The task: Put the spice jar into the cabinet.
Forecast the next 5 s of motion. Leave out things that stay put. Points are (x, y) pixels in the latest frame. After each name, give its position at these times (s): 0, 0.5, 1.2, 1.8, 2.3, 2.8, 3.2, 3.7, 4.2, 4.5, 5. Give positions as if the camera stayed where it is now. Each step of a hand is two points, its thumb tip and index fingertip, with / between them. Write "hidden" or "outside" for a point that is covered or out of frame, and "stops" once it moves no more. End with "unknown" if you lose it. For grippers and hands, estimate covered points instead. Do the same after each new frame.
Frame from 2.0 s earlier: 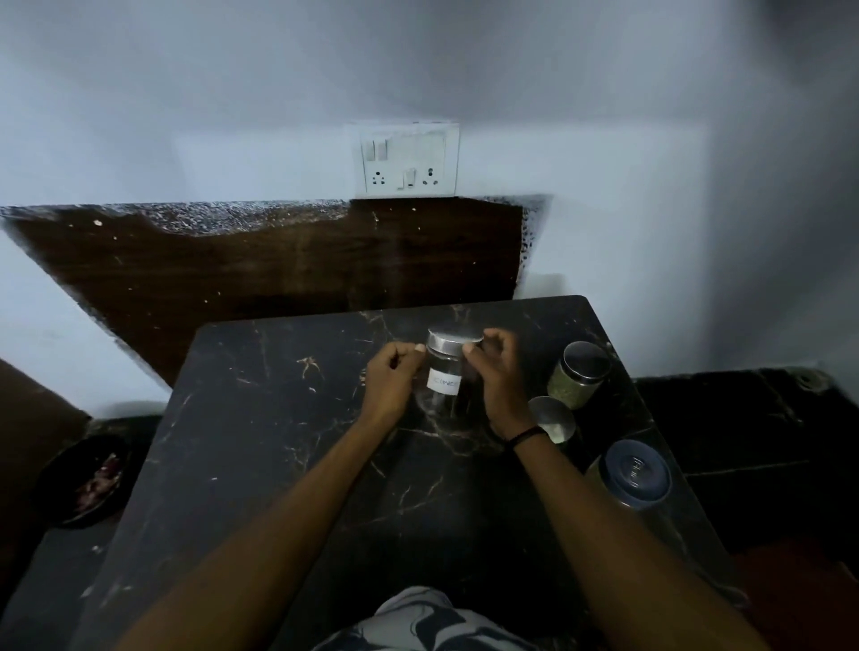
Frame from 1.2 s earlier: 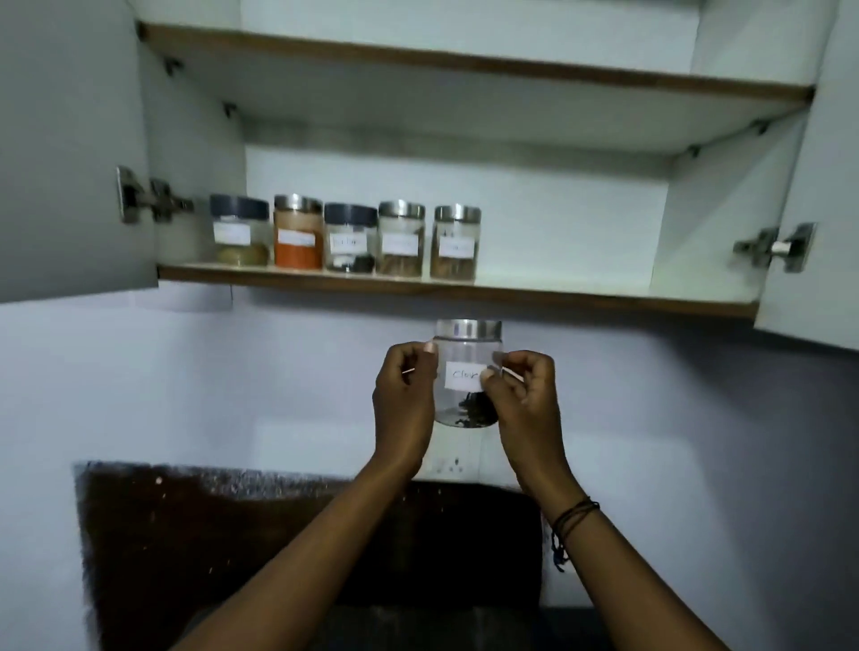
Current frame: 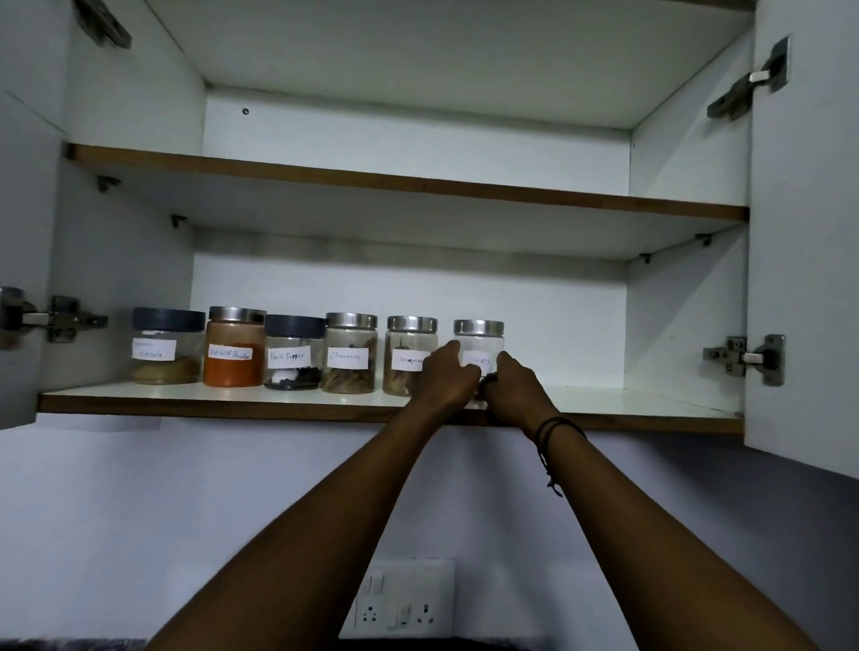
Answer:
steel-lidded glass jar labeled Black Pepper: hidden hidden outside outside outside outside (556, 483) (555, 348) (545, 362) stops
left hand: (476, 369)/(472, 353) (495, 458)/(507, 452) outside outside outside outside (517, 474)/(509, 444) (538, 374)/(546, 353) (540, 379)/(533, 386) (571, 465)/(570, 439) outside
right hand: (490, 387)/(491, 378) (520, 481)/(513, 454) outside outside outside outside (574, 520)/(593, 472) (575, 375)/(578, 349) (558, 392)/(561, 382) (583, 473)/(582, 449) outside

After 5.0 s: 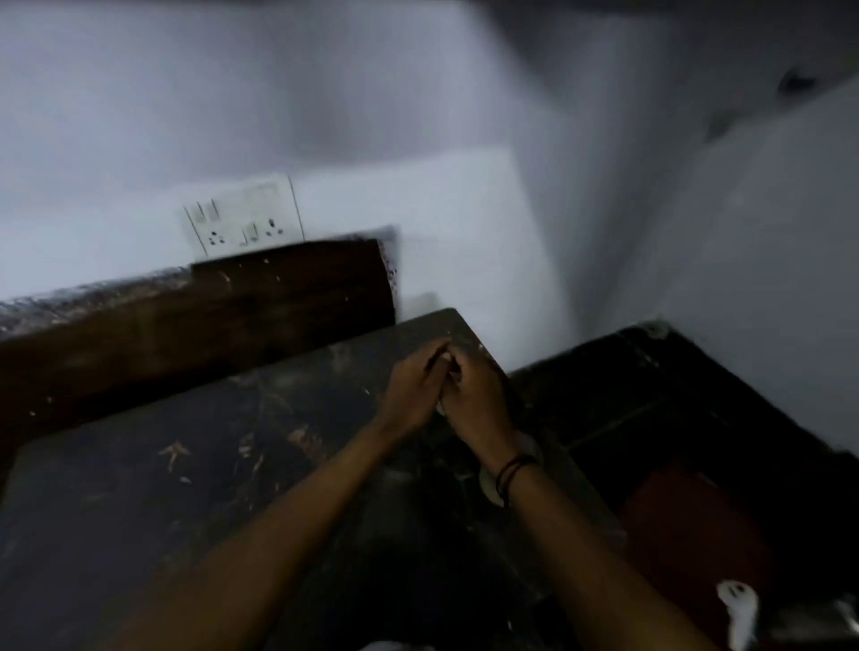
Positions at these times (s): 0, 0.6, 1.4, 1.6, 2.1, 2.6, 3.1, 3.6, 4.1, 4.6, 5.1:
blue-gray-lidded jar of coriander powder: (505, 474) (514, 465) (509, 465) (493, 466) (486, 241) outside outside outside outside stops
left hand: (442, 358)/(452, 345) (496, 464)/(496, 440) (475, 433)/(476, 444) (462, 435)/(461, 444) (442, 210)/(431, 222) outside outside outside outside (449, 288)/(463, 289) (449, 365)/(439, 354)
right hand: (441, 370)/(435, 354) (501, 487)/(511, 451) (530, 435)/(518, 423) (518, 437)/(502, 425) (502, 256)/(501, 208) outside outside outside outside (452, 296)/(447, 287) (442, 375)/(449, 361)

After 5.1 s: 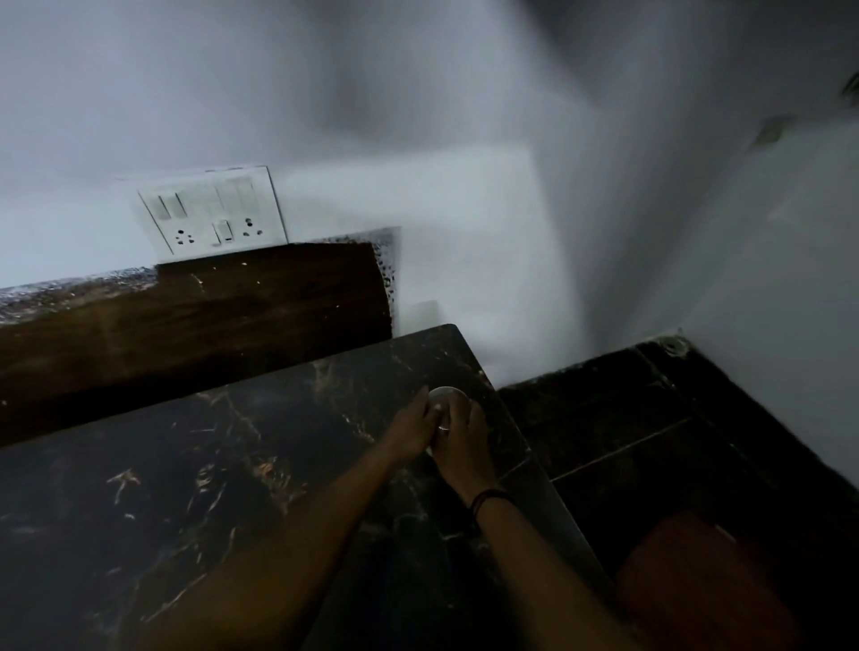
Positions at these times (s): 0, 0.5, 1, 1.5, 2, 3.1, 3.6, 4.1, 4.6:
steel-lidded glass jar of green fennel seeds: (446, 413) (445, 415) (450, 428) (431, 454) (425, 468) outside outside outside outside
left hand: (439, 404)/(429, 387) (409, 393)/(423, 401) (434, 398)/(440, 404) (410, 417)/(405, 421) (395, 436)/(396, 430) outside outside outside outside
right hand: (429, 418)/(440, 399) (441, 404)/(470, 367) (478, 382)/(451, 385) (453, 417)/(433, 407) (454, 425)/(448, 426) outside outside outside outside

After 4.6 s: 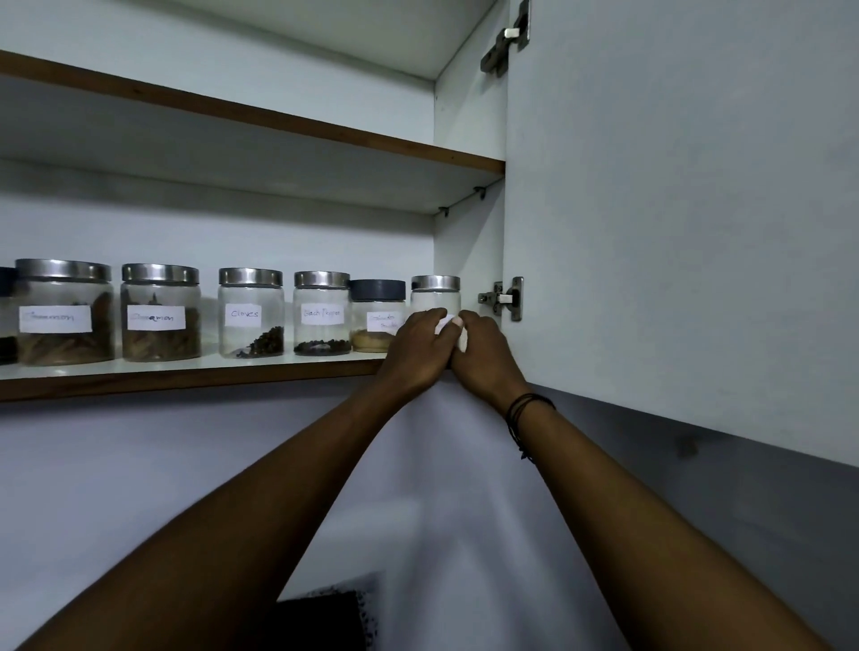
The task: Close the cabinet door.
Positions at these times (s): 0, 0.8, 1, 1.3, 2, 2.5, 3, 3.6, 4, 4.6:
wood-grain cabinet door with white inside: (685, 208) (685, 208) (685, 208) (738, 90) (693, 43) (410, 112) (365, 128) (368, 148) (363, 155) (359, 142)
left hand: (454, 320)/(455, 330) (775, 218)/(758, 187) outside outside outside (245, 136)/(283, 69) (136, 224)/(139, 177) (151, 246)/(162, 200) (156, 242)/(176, 212) (152, 279)/(166, 233)
right hand: (447, 340)/(446, 333) (767, 241)/(769, 198) outside outside outside (262, 158)/(301, 32) (145, 294)/(171, 206) (173, 312)/(177, 234) (175, 299)/(175, 230) (159, 310)/(159, 237)

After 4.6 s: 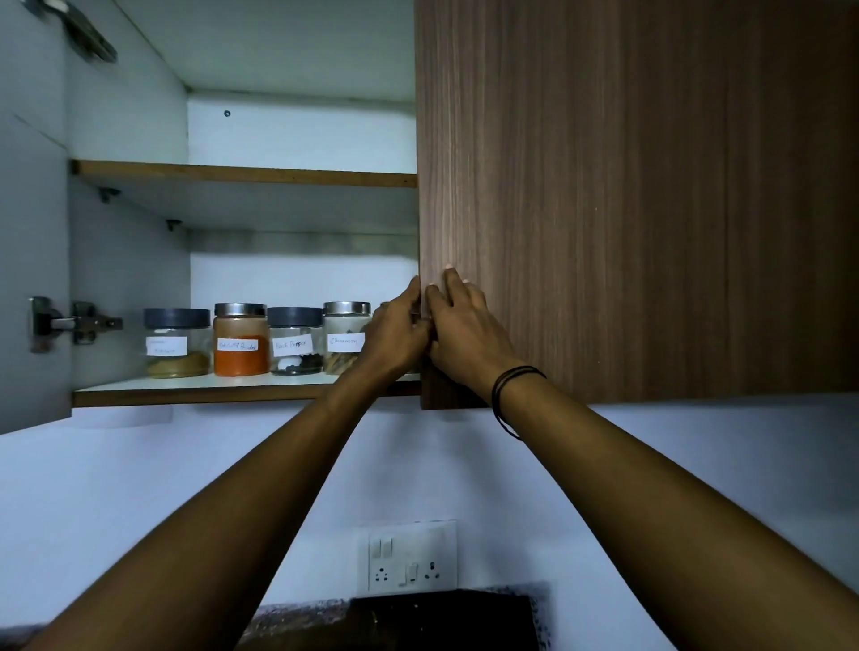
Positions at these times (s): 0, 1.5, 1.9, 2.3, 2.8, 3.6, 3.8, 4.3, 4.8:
wood-grain cabinet door with white inside: (574, 195) hidden hidden hidden hidden (554, 215) stops
wood-grain cabinet door with white inside: (34, 215) (34, 215) outside outside outside (223, 166) (248, 181) (246, 205) (236, 215)
left hand: (426, 314)/(430, 280) outside unknown
right hand: (433, 336)/(430, 284) outside unknown

